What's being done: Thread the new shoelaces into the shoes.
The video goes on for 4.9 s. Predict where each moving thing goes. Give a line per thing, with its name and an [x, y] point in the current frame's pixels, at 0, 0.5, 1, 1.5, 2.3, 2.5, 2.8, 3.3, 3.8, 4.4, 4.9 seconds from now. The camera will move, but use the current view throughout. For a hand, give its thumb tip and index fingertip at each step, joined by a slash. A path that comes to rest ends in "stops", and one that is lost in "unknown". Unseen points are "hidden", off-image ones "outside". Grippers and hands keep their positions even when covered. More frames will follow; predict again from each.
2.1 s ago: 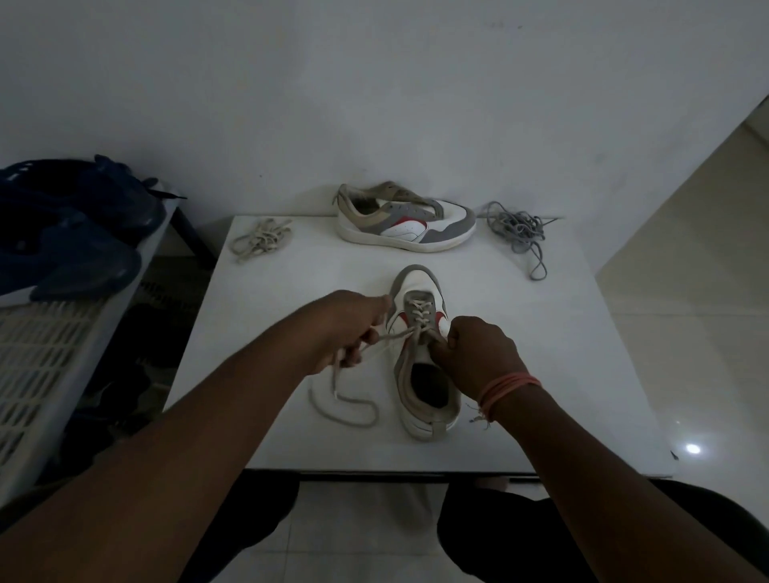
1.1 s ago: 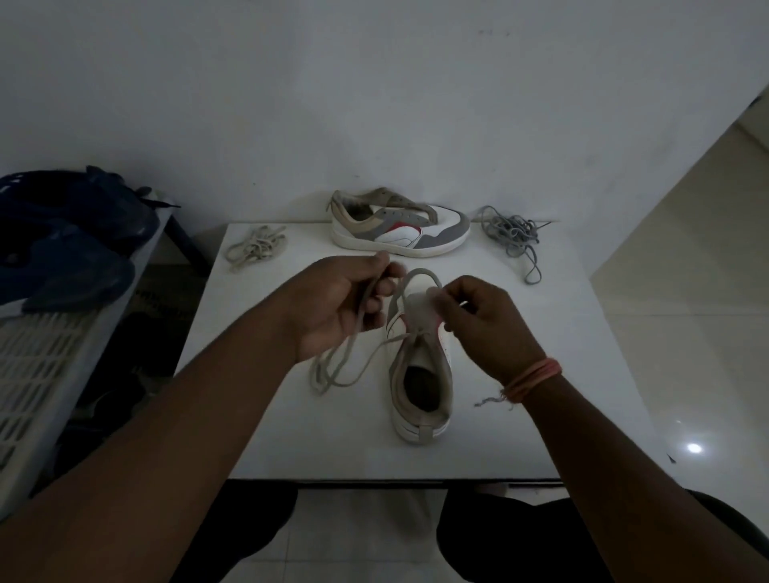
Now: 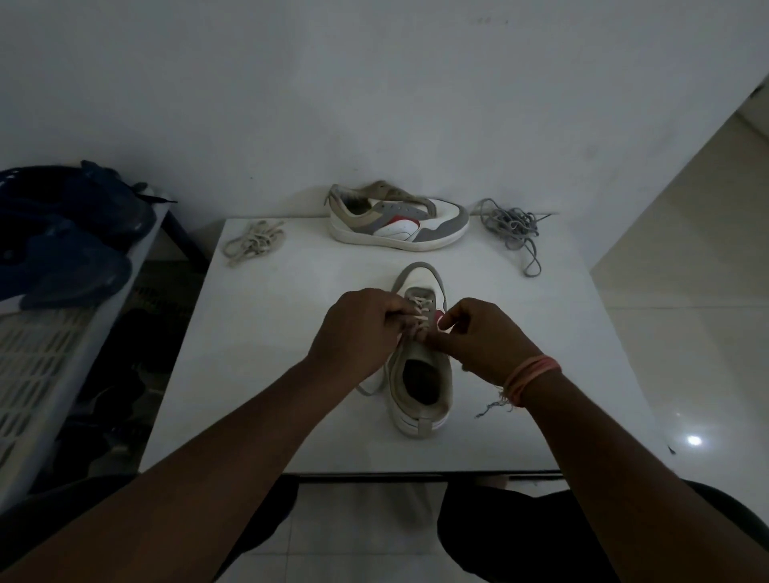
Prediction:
left hand: [406, 315]/[415, 308] [427, 322]/[415, 325] [430, 329]/[420, 330] [427, 330]/[418, 332] [400, 345]/[387, 311] [405, 360]/[374, 339] [409, 360]/[384, 353] [413, 360]/[385, 352] [405, 357]/[381, 352] [396, 319]/[397, 308] [397, 316]/[384, 346]
right hand: [421, 328]/[440, 334] [445, 337]/[438, 343] [443, 335]/[437, 343] [435, 334]/[434, 338] [482, 329]/[482, 330] [507, 346]/[508, 338] [465, 339]/[464, 342] [479, 345]/[482, 343] [482, 340]/[483, 340] [440, 330]/[438, 337] [431, 323]/[438, 343]

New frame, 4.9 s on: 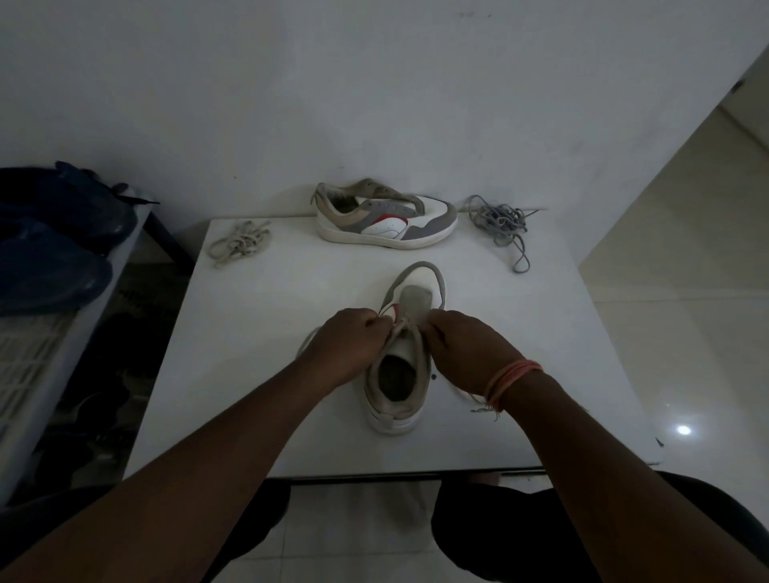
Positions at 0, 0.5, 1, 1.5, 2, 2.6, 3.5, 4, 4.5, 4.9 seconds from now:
beige shoelace: [402, 322] [405, 321] [434, 322] [414, 328] [403, 320] [401, 317] [401, 316] [396, 314] [398, 320] [371, 321]
left hand: [386, 315]/[372, 346] [371, 311]/[353, 341] [426, 276]/[448, 305] [398, 316]/[396, 330] [404, 337]/[388, 332] [395, 346]/[390, 339] [390, 346]/[398, 336] [396, 331]/[395, 334] [395, 336]/[398, 330] [309, 257]/[303, 257]
right hand: [420, 322]/[428, 342] [439, 315]/[454, 344] [459, 252]/[444, 255] [451, 300]/[468, 322] [420, 318]/[413, 315] [399, 331]/[408, 333] [412, 340]/[420, 339] [413, 338]/[414, 333] [419, 337]/[426, 314] [422, 346]/[447, 327]

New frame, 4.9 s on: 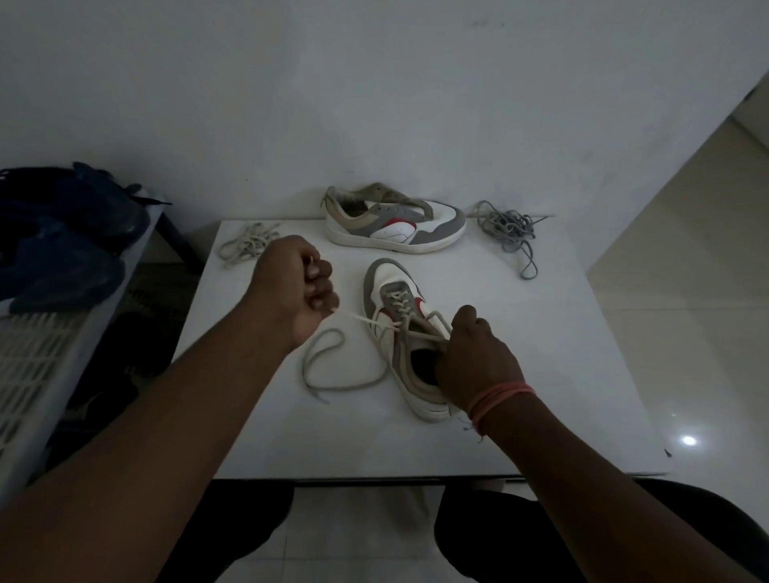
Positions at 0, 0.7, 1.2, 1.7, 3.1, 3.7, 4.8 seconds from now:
beige shoelace: [381, 325] [387, 330] [384, 338] [401, 321] [380, 316] [409, 314] [408, 311]
left hand: [320, 260]/[315, 260] [376, 316]/[368, 332] [362, 346]/[346, 365] [391, 323]/[376, 339] [359, 282]/[360, 290] [414, 315]/[411, 307] [404, 317]/[398, 311]
right hand: [430, 350]/[456, 331] [436, 352]/[454, 321] [435, 353]/[447, 331] [432, 352]/[446, 331] [435, 304]/[429, 311] [426, 331]/[436, 320] [436, 328]/[428, 332]

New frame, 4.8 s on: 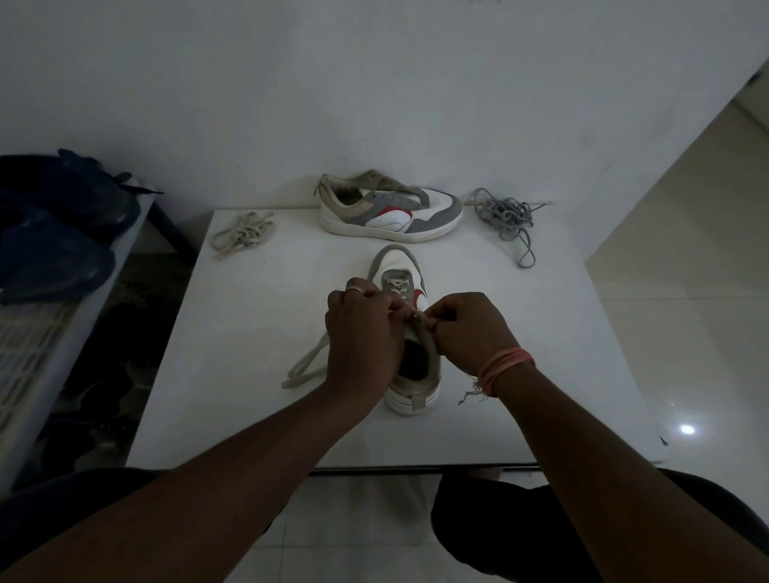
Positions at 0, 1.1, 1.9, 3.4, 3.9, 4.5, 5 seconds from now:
beige shoelace: [402, 301] [401, 301] [402, 298] [400, 298] [406, 302] [405, 303] [416, 314]
left hand: [398, 306]/[392, 301] [390, 313]/[393, 307] [387, 325]/[376, 319] [396, 327]/[388, 327] [396, 339]/[396, 340] [393, 323]/[387, 309] [386, 345]/[360, 311]
right hand: [431, 318]/[423, 322] [424, 324]/[414, 325] [422, 326]/[414, 324] [415, 325]/[408, 324] [420, 325]/[416, 328] [421, 325]/[419, 329] [534, 270]/[536, 269]

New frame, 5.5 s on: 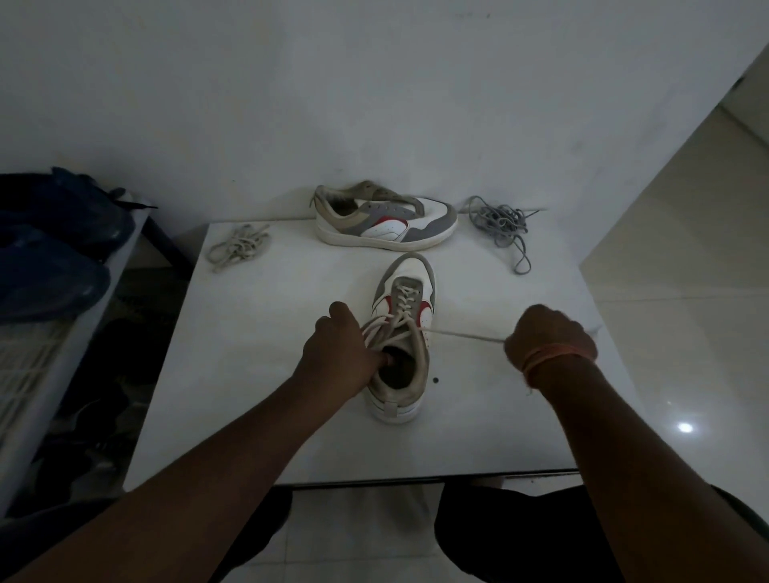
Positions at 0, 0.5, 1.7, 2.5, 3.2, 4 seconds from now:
white and grey sneaker: [400, 337] [398, 337] [408, 343] [404, 354] stops
beige shoelace: [415, 325] [419, 325] [407, 318] [412, 362] [398, 385] [396, 342]
left hand: [397, 361]/[353, 328] [399, 362]/[356, 329] [378, 316]/[371, 342] [424, 403]/[436, 413] [334, 333]/[360, 334] [396, 361]/[433, 336]
right hand: [521, 335]/[529, 330] [521, 330]/[527, 328] [437, 330]/[444, 338] [412, 363]/[396, 371] [455, 409]/[459, 433] [400, 362]/[375, 347]

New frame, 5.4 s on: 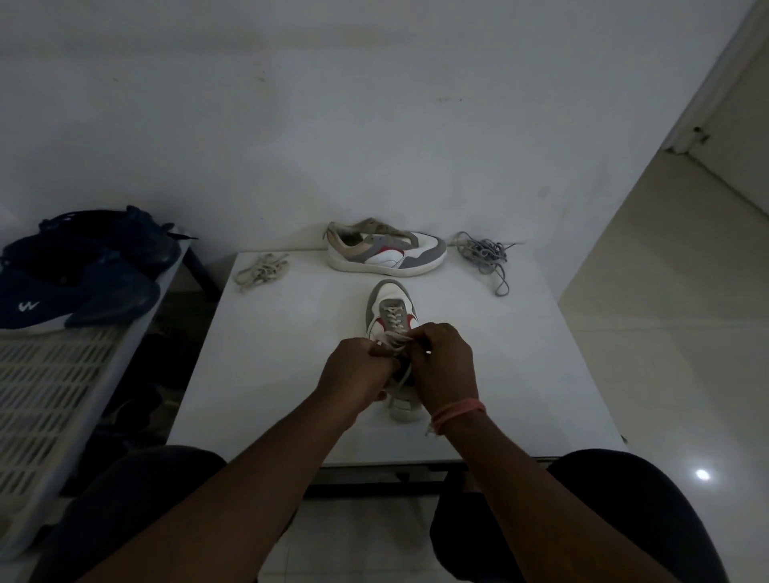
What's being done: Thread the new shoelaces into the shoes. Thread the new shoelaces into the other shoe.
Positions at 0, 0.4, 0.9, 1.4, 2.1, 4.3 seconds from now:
white and grey sneaker: [398, 349] [394, 349] [397, 347] [397, 347] [400, 348] [375, 250]
beige shoelace: [395, 340] [394, 340] [398, 339] [393, 323] [395, 325] [376, 237]
white and grey sneaker: [386, 250] [386, 250] [386, 250] [386, 250] [386, 250] [380, 317]
left hand: [400, 360]/[398, 359] [396, 390]/[396, 381] [398, 361]/[412, 356] [393, 358]/[392, 364] [395, 345]/[391, 344] [378, 310]/[369, 289]
right hand: [417, 342]/[410, 338] [412, 350]/[407, 349] [409, 367]/[405, 355] [398, 365]/[390, 342] [414, 356]/[432, 338] [391, 309]/[406, 307]

